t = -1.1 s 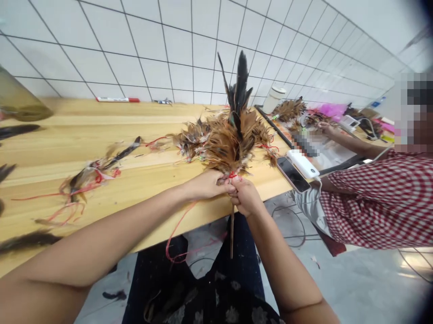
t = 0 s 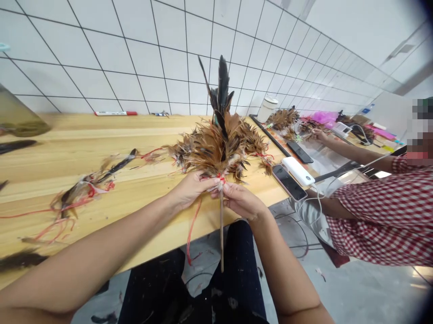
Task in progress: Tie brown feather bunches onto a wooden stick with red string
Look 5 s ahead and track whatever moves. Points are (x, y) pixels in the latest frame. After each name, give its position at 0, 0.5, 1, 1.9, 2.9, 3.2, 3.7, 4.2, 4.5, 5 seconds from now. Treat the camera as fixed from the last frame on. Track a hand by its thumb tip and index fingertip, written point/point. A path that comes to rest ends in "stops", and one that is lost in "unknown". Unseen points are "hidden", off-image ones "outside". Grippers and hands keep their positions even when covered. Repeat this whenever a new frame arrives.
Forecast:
feather duster on wooden stick: (221, 155) (215, 151) (217, 151) (227, 151) (235, 149) (238, 146) (210, 159) (278, 153) (264, 155) (249, 154)
red binding string: (192, 223) (196, 216) (198, 212) (196, 221) (195, 223) (191, 217) (179, 235) (224, 198) (218, 200) (211, 202)
brown feather bunch: hidden hidden hidden hidden hidden hidden hidden (193, 147) (190, 151) (180, 144)
strand of tied brown feather bunches: (184, 152) (184, 152) (184, 152) (184, 152) (184, 152) (184, 152) (184, 152) (184, 152) (184, 152) (201, 150)
left hand: (221, 181)/(219, 181) (217, 174)/(215, 172) (219, 174)/(215, 175) (217, 176)/(217, 181) (221, 184)/(222, 188) (213, 173)/(216, 172) (222, 173)/(225, 174) (183, 151)/(186, 149) (181, 152)/(181, 157) (170, 148)/(167, 153)
right hand: (222, 187)/(217, 192) (219, 176)/(216, 182) (220, 175)/(216, 184) (226, 170)/(228, 179) (234, 174)/(237, 181) (238, 173)/(235, 180) (217, 193)/(215, 202) (266, 178)/(266, 185) (256, 174)/(257, 180) (243, 172)/(246, 176)

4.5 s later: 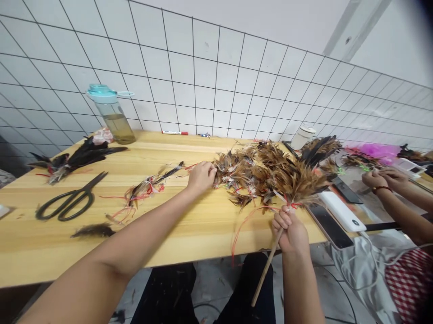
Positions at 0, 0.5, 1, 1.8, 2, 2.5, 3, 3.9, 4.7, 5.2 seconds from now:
feather duster on wooden stick: (298, 186) (280, 182) (281, 182) (298, 186) (295, 186) (290, 183) (290, 182) (275, 177) (267, 177) (265, 178)
red binding string: (244, 223) (235, 223) (235, 226) (242, 223) (240, 223) (240, 231) (239, 228) (233, 240) (231, 242) (245, 232)
brown feather bunch: (224, 170) (217, 163) (193, 148) (232, 166) (252, 182) (254, 195) (230, 158) (256, 181) (254, 181) (249, 183)
strand of tied brown feather bunches: (240, 178) (234, 171) (218, 167) (209, 170) stops
left hand: (217, 170)/(215, 174) (209, 166)/(205, 169) (200, 156)/(197, 155) (225, 176)/(219, 178) (242, 189)/(242, 191) (244, 195)/(249, 199) (231, 172)/(229, 168) (265, 200)/(260, 199) (260, 199)/(256, 202) (255, 201)/(250, 203)
right hand: (287, 205)/(288, 212) (273, 200)/(275, 204) (274, 201)/(277, 205) (286, 202)/(285, 207) (283, 202)/(283, 208) (280, 201)/(277, 207) (281, 200)/(277, 208) (272, 201)/(268, 210) (264, 202)/(258, 204) (257, 206)/(253, 208)

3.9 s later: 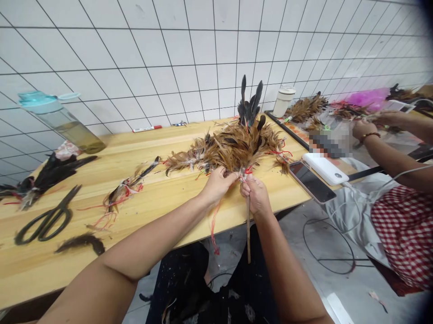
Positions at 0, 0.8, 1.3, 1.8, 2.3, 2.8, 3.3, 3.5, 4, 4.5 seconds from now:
feather duster on wooden stick: (248, 148) (239, 150) (238, 152) (237, 157) (248, 155) (237, 156) (234, 156) (234, 156) (232, 158) (243, 155)
red binding string: (214, 219) (214, 220) (226, 208) (231, 215) (236, 209) (235, 205) (233, 205) (232, 206) (227, 209) (233, 207)
brown feather bunch: (229, 157) (226, 157) (224, 161) (224, 162) (227, 161) (222, 164) hidden hidden hidden hidden
left hand: (241, 173)/(236, 174) (235, 174)/(233, 177) (233, 177)/(229, 180) (237, 179)/(232, 181) (236, 178)/(232, 176) (238, 183)/(233, 183) (230, 180)/(226, 180) (230, 181)/(226, 181) (229, 185)/(224, 185) (240, 186)/(232, 189)
right hand: (247, 173)/(248, 183) (241, 176)/(238, 179) (233, 182)/(232, 184) (234, 181)/(235, 190) (243, 177)/(241, 184) (236, 181)/(237, 193) (234, 182)/(234, 191) (234, 182)/(234, 192) (231, 185)/(231, 195) (238, 180)/(237, 188)

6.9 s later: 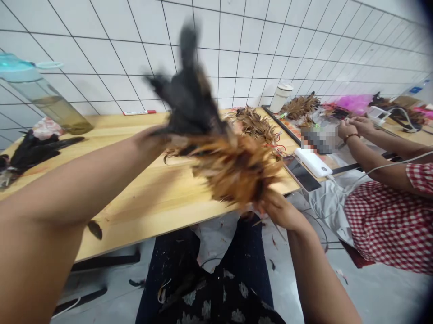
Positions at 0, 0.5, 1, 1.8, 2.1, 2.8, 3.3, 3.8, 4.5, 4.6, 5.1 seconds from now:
feather duster on wooden stick: (237, 169) (256, 141) (226, 154) (247, 139) (241, 141) (238, 142) (232, 148) (227, 153) (217, 153) (218, 149) (221, 149)
red binding string: (225, 199) (238, 195) (230, 187) (221, 179) (221, 216) (215, 187) (216, 189) (213, 196) (210, 206) stops
right hand: (253, 198)/(258, 212) (253, 167)/(254, 178) (238, 180)/(237, 182) (252, 182)/(254, 198) (238, 167)/(239, 175) (242, 171)/(246, 180) (240, 173)/(243, 181) (234, 180)/(242, 188) (228, 179)/(229, 184) (229, 178)/(227, 181) (228, 178)/(224, 184)

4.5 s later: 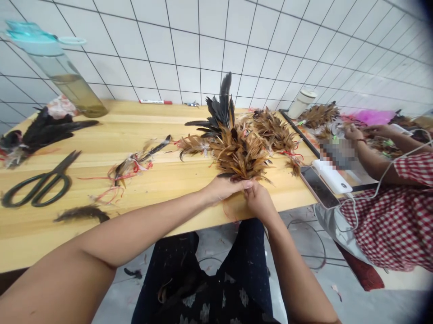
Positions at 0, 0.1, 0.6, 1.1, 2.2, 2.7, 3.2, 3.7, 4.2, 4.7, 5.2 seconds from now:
feather duster on wooden stick: (238, 157) (239, 153) (244, 153) (242, 155) (240, 158) (280, 152) (316, 151) (320, 166) (282, 154) (234, 147) (225, 151)
red binding string: (227, 212) (228, 210) (228, 210) (221, 209) (219, 213) (209, 203) (227, 199) (248, 220) (235, 217) (208, 221) (205, 229)
brown feather bunch: hidden hidden hidden hidden hidden hidden (260, 155) (264, 157) (250, 151) (213, 149) (216, 155)
left hand: (253, 182)/(251, 178) (252, 179)/(248, 178) (251, 178)/(242, 186) (247, 179)/(240, 188) (241, 188)/(234, 189) (239, 182)/(239, 183) (244, 176)/(248, 178) (269, 166)/(268, 167) (258, 159)/(245, 163) (224, 160)/(219, 160) (224, 168)/(221, 167)
right hand: (245, 185)/(245, 190) (246, 184)/(244, 187) (247, 185)/(241, 190) (242, 188)/(238, 194) (242, 187)/(242, 193) (276, 182)/(272, 189) (299, 184)/(297, 189) (306, 197)/(302, 204) (278, 184)/(274, 191) (236, 178)/(239, 186) (229, 179)/(233, 187)

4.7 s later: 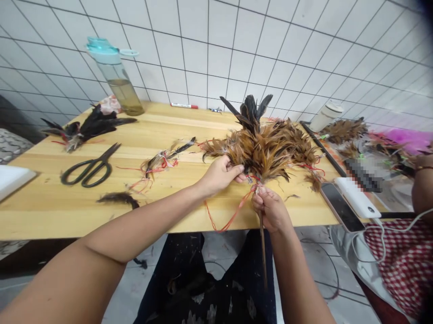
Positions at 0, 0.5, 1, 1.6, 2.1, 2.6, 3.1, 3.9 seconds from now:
feather duster on wooden stick: (258, 156) (249, 158) (249, 162) (247, 164) (268, 156) (271, 158) (266, 158) (260, 161)
red binding string: (227, 225) (223, 232) (228, 232) (226, 223) (253, 197) (255, 187) (258, 188) (256, 190)
brown feather bunch: (238, 156) (239, 161) (241, 166) (239, 169) hidden hidden hidden hidden
left hand: (246, 167)/(242, 166) (245, 175)/(243, 173) (244, 183)/(247, 181) (244, 187)/(249, 187) (256, 203)/(256, 205) (248, 184)/(246, 192) (257, 186)/(254, 186) (256, 195)/(249, 193)
right hand: (258, 186)/(258, 194) (251, 186)/(252, 195) (249, 190)/(247, 195) (246, 192)/(247, 199) (263, 185)/(266, 195) (267, 188)/(266, 198) (262, 192)/(265, 205) (257, 191)/(259, 201)

